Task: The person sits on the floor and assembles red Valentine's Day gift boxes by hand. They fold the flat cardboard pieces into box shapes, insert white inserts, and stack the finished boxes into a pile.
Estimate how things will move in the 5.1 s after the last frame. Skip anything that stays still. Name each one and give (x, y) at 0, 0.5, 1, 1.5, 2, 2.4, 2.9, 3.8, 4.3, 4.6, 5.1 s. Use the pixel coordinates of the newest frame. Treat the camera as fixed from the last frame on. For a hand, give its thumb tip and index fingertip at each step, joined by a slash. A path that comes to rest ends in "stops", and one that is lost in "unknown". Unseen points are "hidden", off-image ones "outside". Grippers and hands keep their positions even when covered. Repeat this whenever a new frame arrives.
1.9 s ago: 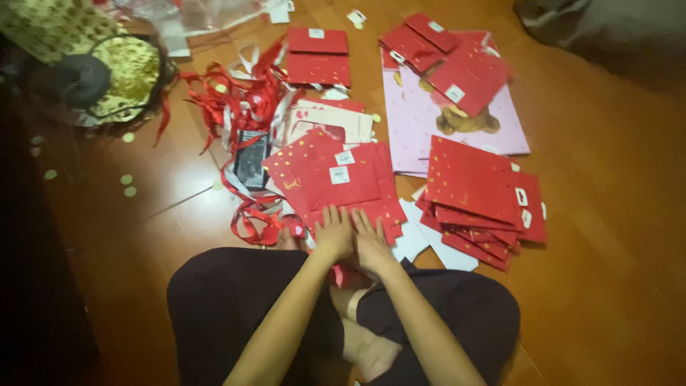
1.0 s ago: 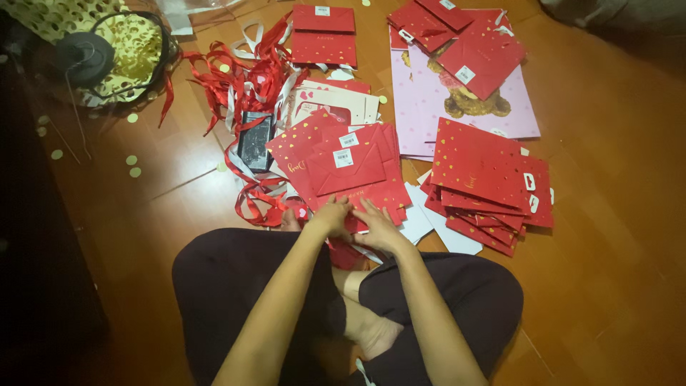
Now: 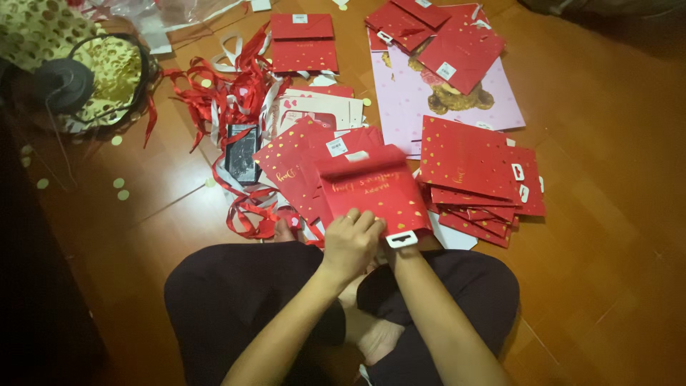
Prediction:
red Valentine's gift bag with gold hearts: (370, 195) (354, 182) (349, 172) (344, 173) (344, 173) (343, 174) (342, 172) (337, 175) (362, 211) stops
white and grey cardboard insert: hidden hidden hidden hidden hidden hidden (386, 248) (414, 262) (371, 209) (381, 200) hidden
left hand: (378, 229)/(381, 223) (342, 198)/(350, 187) (327, 188)/(329, 173) (330, 186)/(334, 177) (331, 187)/(334, 178) (330, 187)/(333, 177) (330, 188)/(332, 176) (313, 182)/(315, 168) (330, 203)/(335, 176) (324, 200)/(326, 193) (322, 224)/(329, 190)
right hand: (369, 219)/(370, 216) (348, 224)/(347, 218) (394, 230)/(398, 228) (383, 225)/(378, 205) (396, 234)/(394, 221) (388, 241)/(394, 199) (385, 236)/(393, 195) (438, 262)/(444, 264) (409, 216)/(403, 205) (423, 222)/(413, 208) (386, 228)/(370, 218)

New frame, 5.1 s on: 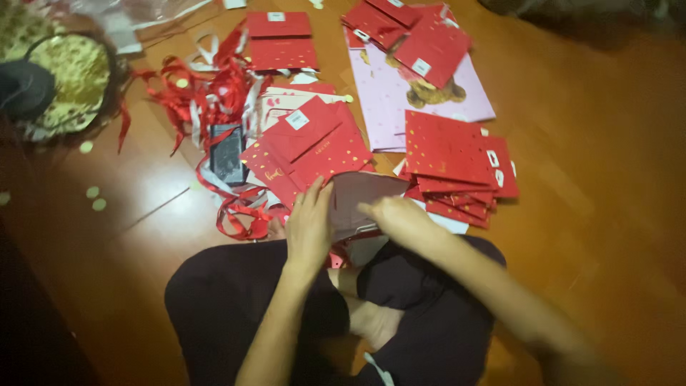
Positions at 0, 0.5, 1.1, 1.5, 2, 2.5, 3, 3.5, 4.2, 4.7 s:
red Valentine's gift bag with gold hearts: (359, 206) (358, 199) (354, 202) (358, 205) (346, 195) (360, 181) (357, 190) (361, 192) (352, 166) (464, 140)
left hand: (321, 216)/(327, 182) (326, 218)/(337, 188) (323, 215)/(331, 185) (323, 215)/(331, 182) (320, 197)/(318, 184) (350, 197)/(319, 138) (328, 190)/(323, 164) (328, 196)/(329, 180) (320, 176)/(309, 168) (331, 196)/(325, 182)
right hand: (381, 217)/(365, 208) (350, 199)/(348, 193) (337, 187)/(336, 177) (332, 209)/(332, 197) (362, 223)/(362, 192) (373, 207)/(389, 163) (379, 182)/(374, 165) (381, 187)/(374, 173) (377, 185)/(378, 170) (461, 173)/(497, 168)

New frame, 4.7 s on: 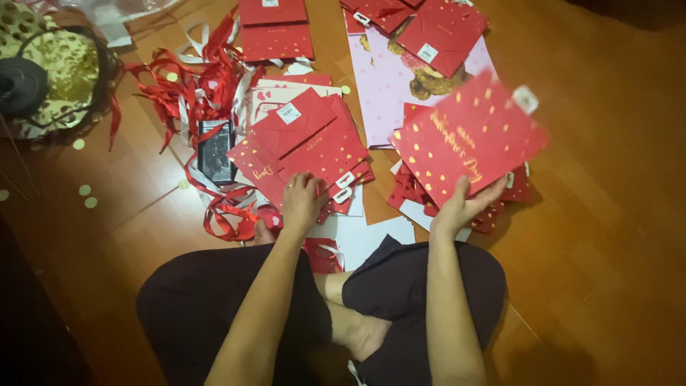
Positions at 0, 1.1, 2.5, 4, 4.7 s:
red Valentine's gift bag with gold hearts: (469, 139) (442, 162) stops
red Valentine's gift bag with gold hearts: (313, 142) (332, 160) (315, 177) (287, 167) (282, 163)
white and grey cardboard insert: (377, 236) (377, 236) (377, 236) (377, 236) (340, 231)
left hand: (324, 196)/(318, 182) (327, 204)/(327, 196) (314, 179)/(319, 151) (278, 183)/(286, 172) (274, 181)/(282, 170)
right hand: (465, 178)/(507, 172) (357, 210)/(355, 201) (338, 204)/(330, 198) (365, 237)/(359, 201) (363, 235)/(364, 193)

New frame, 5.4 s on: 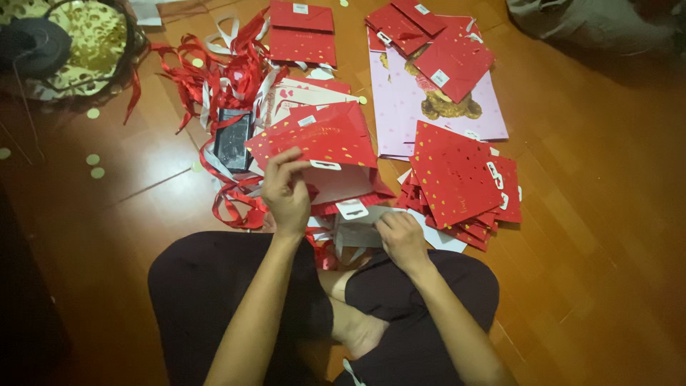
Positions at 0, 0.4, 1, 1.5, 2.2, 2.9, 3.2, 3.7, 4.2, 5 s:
red Valentine's gift bag with gold hearts: (327, 155) (343, 174) (362, 194) (380, 215) (379, 218) (383, 216) (388, 199) (386, 198) (362, 191) (477, 162)
white and grey cardboard insert: (367, 228) (414, 227) (379, 214) hidden hidden hidden hidden hidden hidden hidden
left hand: (296, 173)/(306, 163) (306, 168)/(316, 158) (332, 195)/(348, 169) (350, 214)/(380, 198) (342, 211)/(372, 192) (360, 209)/(374, 195) (368, 219)/(355, 166) (365, 207)/(337, 150) (337, 199)/(316, 174) (339, 202)/(335, 178)
right hand: (386, 237)/(380, 226) (426, 226)/(434, 223) (399, 208)/(395, 198) (346, 213)/(344, 209) (348, 215)/(343, 201) (352, 206)/(350, 192) (416, 212)/(418, 200) (395, 202)/(418, 166) (374, 210)/(386, 197) (478, 199)/(499, 196)

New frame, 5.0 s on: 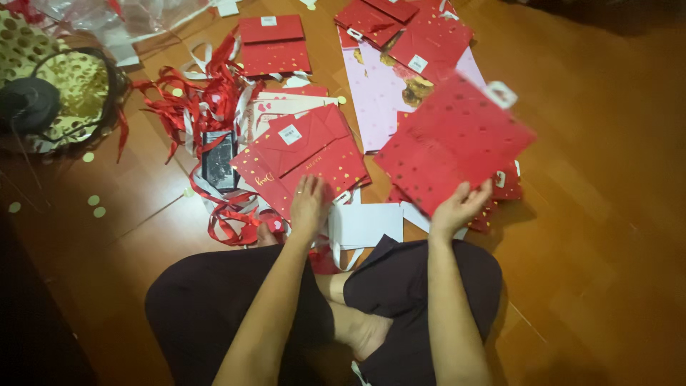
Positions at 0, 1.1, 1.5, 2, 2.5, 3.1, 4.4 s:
red Valentine's gift bag with gold hearts: (454, 146) (439, 167) stops
red Valentine's gift bag with gold hearts: (313, 159) (330, 171) (322, 177) (361, 193) (303, 157) (293, 169) (321, 175)
white and grey cardboard insert: (367, 224) (367, 224) (367, 224) (367, 224) (367, 224) (361, 228) (336, 240)
left hand: (328, 205)/(321, 181) (327, 203)/(328, 198) (333, 208)/(341, 192) (347, 226)/(360, 213) (296, 180)/(299, 166) (288, 178)/(288, 167) (296, 175)/(303, 159)
right hand: (467, 183)/(489, 177) (340, 222)/(339, 207) (341, 226)/(343, 209) (355, 221)/(357, 212) (336, 225)/(338, 221) (352, 250)/(354, 205) (357, 252)/(392, 222)

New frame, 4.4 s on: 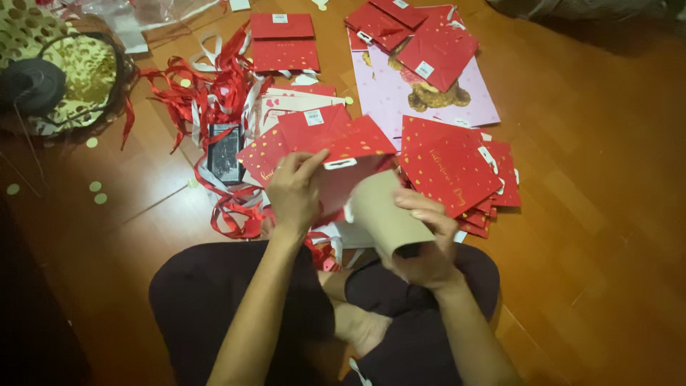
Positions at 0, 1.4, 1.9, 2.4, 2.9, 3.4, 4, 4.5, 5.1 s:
red Valentine's gift bag with gold hearts: (345, 169) (355, 210) (361, 206) (364, 205) (370, 206) (365, 200) (375, 182) (364, 172) (352, 181)
white and grey cardboard insert: (388, 217) hidden hidden hidden hidden hidden (371, 183) hidden hidden
left hand: (317, 171)/(324, 155) (326, 177)/(332, 167) (332, 174)/(330, 162) (339, 182)/(335, 177) (339, 182)/(335, 177) (330, 171)/(324, 162) (333, 180)/(310, 148) (343, 201)/(307, 142) (334, 194)/(320, 172)
right hand: (376, 245)/(415, 216) (337, 216)/(336, 201) (344, 205)/(344, 193) (346, 208)/(349, 199) (344, 203)/(348, 197) (332, 198)/(336, 194) (461, 187)/(438, 170) (431, 176)/(412, 159) (371, 194)/(381, 178)

